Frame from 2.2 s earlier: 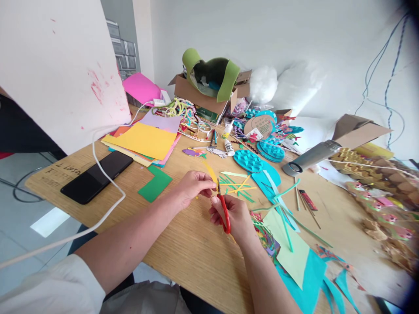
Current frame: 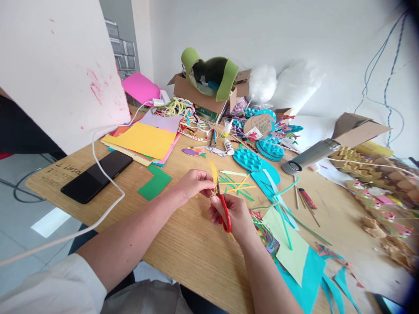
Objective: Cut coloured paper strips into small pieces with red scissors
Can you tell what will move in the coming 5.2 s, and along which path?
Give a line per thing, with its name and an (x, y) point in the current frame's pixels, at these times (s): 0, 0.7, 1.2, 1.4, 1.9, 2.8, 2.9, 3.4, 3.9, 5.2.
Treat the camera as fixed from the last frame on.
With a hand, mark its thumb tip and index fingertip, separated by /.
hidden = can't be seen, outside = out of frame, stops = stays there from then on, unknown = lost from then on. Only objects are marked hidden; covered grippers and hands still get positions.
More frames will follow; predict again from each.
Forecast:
yellow paper strip: (214, 172) (218, 171) (219, 172) (221, 175) (222, 174) (226, 180) (227, 180) (231, 183) (234, 186) (235, 194)

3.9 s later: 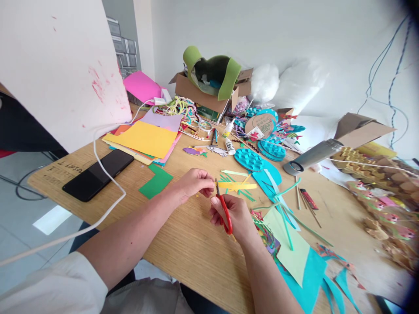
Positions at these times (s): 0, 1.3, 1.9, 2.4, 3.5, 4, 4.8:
yellow paper strip: (236, 186) (236, 194) (235, 195) (231, 196) (217, 182) (217, 184) (216, 186)

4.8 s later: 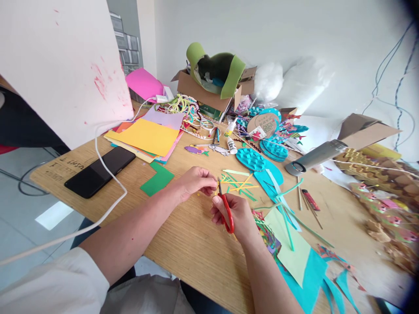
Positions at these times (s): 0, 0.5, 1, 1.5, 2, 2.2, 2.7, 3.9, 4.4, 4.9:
left hand: (218, 185)/(216, 186) (219, 187)/(216, 187) (219, 187)/(217, 186) (218, 184)/(216, 185) (219, 187)/(217, 187) (219, 187)/(217, 186) (219, 187)/(217, 186) (218, 184)/(216, 185) (205, 183)/(203, 185) (219, 198)/(225, 193)

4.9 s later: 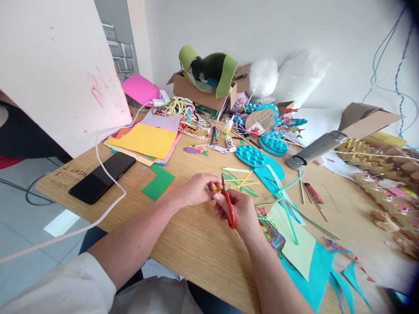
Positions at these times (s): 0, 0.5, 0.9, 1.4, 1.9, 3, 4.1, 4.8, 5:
red scissors: (228, 202) (235, 200) (237, 196) (245, 195) (242, 200) (223, 204) stops
yellow paper strip: (218, 189) (213, 175) (216, 180) (221, 191) (213, 159) (206, 165) (204, 171) stops
left hand: (219, 197)/(225, 191) (220, 179)/(221, 178) (218, 179)/(220, 174) (218, 197)/(222, 186) (211, 174)/(209, 169) (216, 178)/(209, 178) (218, 182)/(214, 181) stops
right hand: (213, 196)/(220, 205) (219, 191)/(228, 189) (225, 188)/(231, 187) (230, 186)/(237, 186) (231, 188)/(226, 193) (209, 194)/(213, 208) stops

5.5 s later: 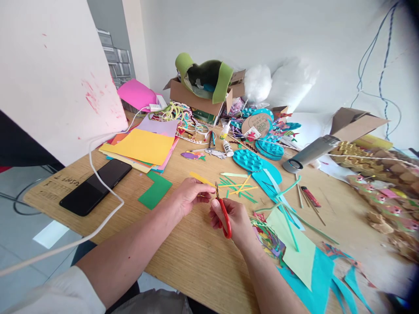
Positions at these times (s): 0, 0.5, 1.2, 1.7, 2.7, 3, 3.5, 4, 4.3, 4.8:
yellow paper strip: (202, 180) (204, 180) (206, 178) (209, 178) (210, 176) (212, 174) (215, 174) (215, 178) (216, 175) (213, 177)

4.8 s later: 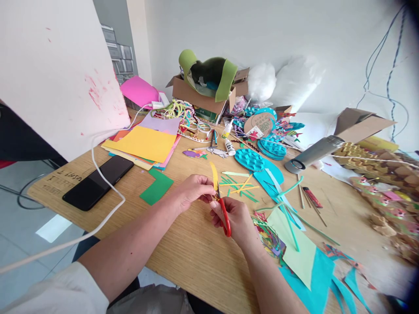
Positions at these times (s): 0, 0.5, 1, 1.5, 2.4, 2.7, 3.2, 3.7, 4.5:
red scissors: (224, 210) (224, 210) (224, 211) (241, 223) (251, 302) (258, 312) outside outside (242, 247)
yellow paper strip: (215, 175) (215, 176) (214, 168) (206, 164) (241, 234) (249, 244) (247, 243) (234, 216) (214, 177)
left hand: (218, 194)/(216, 193) (218, 193)/(215, 192) (219, 187)/(214, 187) (218, 177)/(213, 180) (262, 260)/(251, 257) (273, 276)/(258, 269) (268, 271)/(254, 260) unknown
right hand: (208, 202)/(218, 214) (208, 202)/(217, 213) (208, 202)/(214, 213) (224, 212)/(228, 224) (246, 282)/(234, 288) (255, 294)/(239, 294) (269, 312)/(240, 306) (261, 300)/(235, 297) (225, 231)/(222, 244)

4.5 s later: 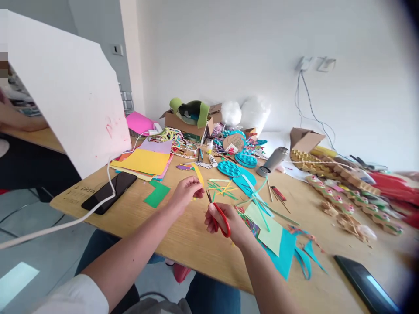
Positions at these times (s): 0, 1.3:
red scissors: (219, 215) (210, 202)
right hand: (207, 203)/(208, 219) (198, 196)/(203, 210)

